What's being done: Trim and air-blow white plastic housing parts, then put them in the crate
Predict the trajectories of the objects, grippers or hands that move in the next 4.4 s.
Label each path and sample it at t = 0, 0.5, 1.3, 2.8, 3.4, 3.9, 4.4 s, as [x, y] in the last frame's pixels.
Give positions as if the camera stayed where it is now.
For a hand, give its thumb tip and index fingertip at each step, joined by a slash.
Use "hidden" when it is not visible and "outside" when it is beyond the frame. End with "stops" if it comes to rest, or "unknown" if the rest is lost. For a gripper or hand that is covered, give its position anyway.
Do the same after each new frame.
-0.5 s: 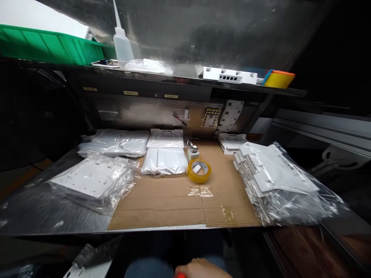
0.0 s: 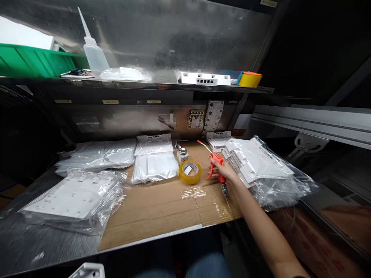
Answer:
white plastic housing part: hidden [166, 234] [221, 194] [187, 181] [197, 195] [146, 192] [81, 187]
orange air blow gun: [219, 164] [211, 170] stops
clear plastic bag: hidden hidden [158, 163] [157, 165] [183, 176] [145, 188] [99, 203]
right hand: [209, 158]/[210, 163] [211, 209]/[192, 210] [250, 198]/[239, 193] [194, 201]/[191, 196] [209, 196]/[206, 189] unknown

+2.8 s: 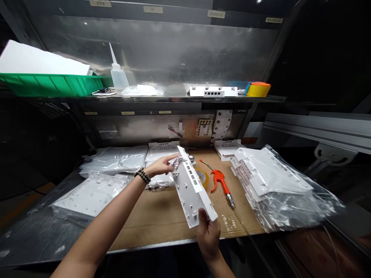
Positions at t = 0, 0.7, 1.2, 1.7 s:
white plastic housing part: [194, 189] [203, 204] [154, 197] [100, 188]
clear plastic bag: [166, 171] [189, 184] [153, 193] [113, 204]
left hand: [170, 168]/[181, 154] [192, 210]/[203, 178] [185, 267]/[195, 244] [84, 245]/[67, 234]
right hand: [200, 211]/[197, 205] [215, 206]/[212, 199] unknown

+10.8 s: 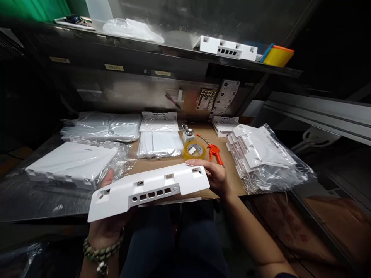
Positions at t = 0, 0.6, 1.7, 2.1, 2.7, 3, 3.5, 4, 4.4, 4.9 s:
white plastic housing part: [150, 190] [171, 189] [174, 181] [170, 184] [167, 189] [175, 188] [180, 188] [146, 186] [135, 183] [136, 185]
small white trimming blade: [192, 150] [192, 150] [192, 150] [192, 150] [192, 150] [192, 150] [192, 150] [192, 150] [198, 134] [196, 131]
left hand: [105, 167]/[138, 157] [129, 172]/[159, 172] [114, 182]/[149, 171] [104, 187]/[143, 172] [147, 183]/[145, 183] [160, 194]/[161, 191] [162, 200]/[162, 193] [134, 194]/[132, 191] [126, 193]/[122, 190] [129, 196]/[127, 192]
right hand: [198, 172]/[192, 162] [206, 179]/[205, 167] [223, 182]/[211, 176] [216, 188]/[209, 179] [213, 185]/[209, 176] [212, 183]/[211, 176] [212, 185]/[212, 180] [193, 150]/[190, 151] [196, 137]/[196, 135] [189, 133]/[194, 129]

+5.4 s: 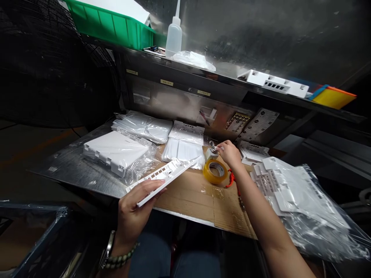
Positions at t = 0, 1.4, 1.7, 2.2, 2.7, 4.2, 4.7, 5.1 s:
white plastic housing part: [165, 178] [181, 184] [182, 183] [192, 188] [200, 178] [182, 179] [183, 177] [180, 175]
small white trimming blade: [217, 148] [198, 180] [183, 193] [249, 179] [255, 192] [172, 214] [180, 205] [201, 195]
left hand: [161, 192]/[164, 186] [176, 197]/[184, 193] [177, 198]/[184, 193] [175, 193]/[173, 192] unknown
right hand: [218, 147]/[217, 148] [197, 183]/[194, 186] [189, 190]/[186, 194] [253, 172]/[247, 172] [257, 185]/[249, 185] [176, 215]/[173, 216] [180, 209]/[177, 213] [206, 196]/[205, 199]

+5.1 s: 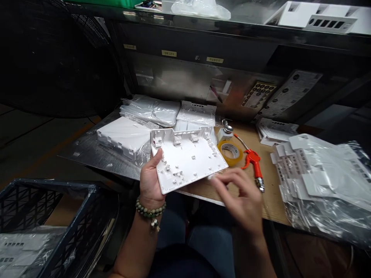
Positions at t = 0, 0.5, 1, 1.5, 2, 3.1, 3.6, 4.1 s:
white plastic housing part: [188, 158] [175, 164] [174, 171] [184, 181] [189, 177] [190, 170] [131, 203] [97, 222]
orange air blow gun: [253, 161] [253, 161] [253, 161] [253, 161] [253, 161] [253, 161] [253, 158] [281, 169]
small white trimming blade: [211, 178] [231, 173] [236, 164] [239, 146] [241, 144] [220, 137] hidden hidden
left hand: [161, 149]/[169, 141] [143, 151]/[153, 149] [143, 160]/[159, 148] [153, 173]/[164, 164] [163, 166]/[161, 149] [188, 165]/[177, 146] unknown
right hand: [217, 178]/[216, 181] [233, 174]/[231, 174] [239, 165]/[235, 166] [243, 147]/[239, 146] [242, 144]/[239, 145] [223, 139]/[220, 138] [249, 154]/[251, 155] [272, 175]/[248, 159]

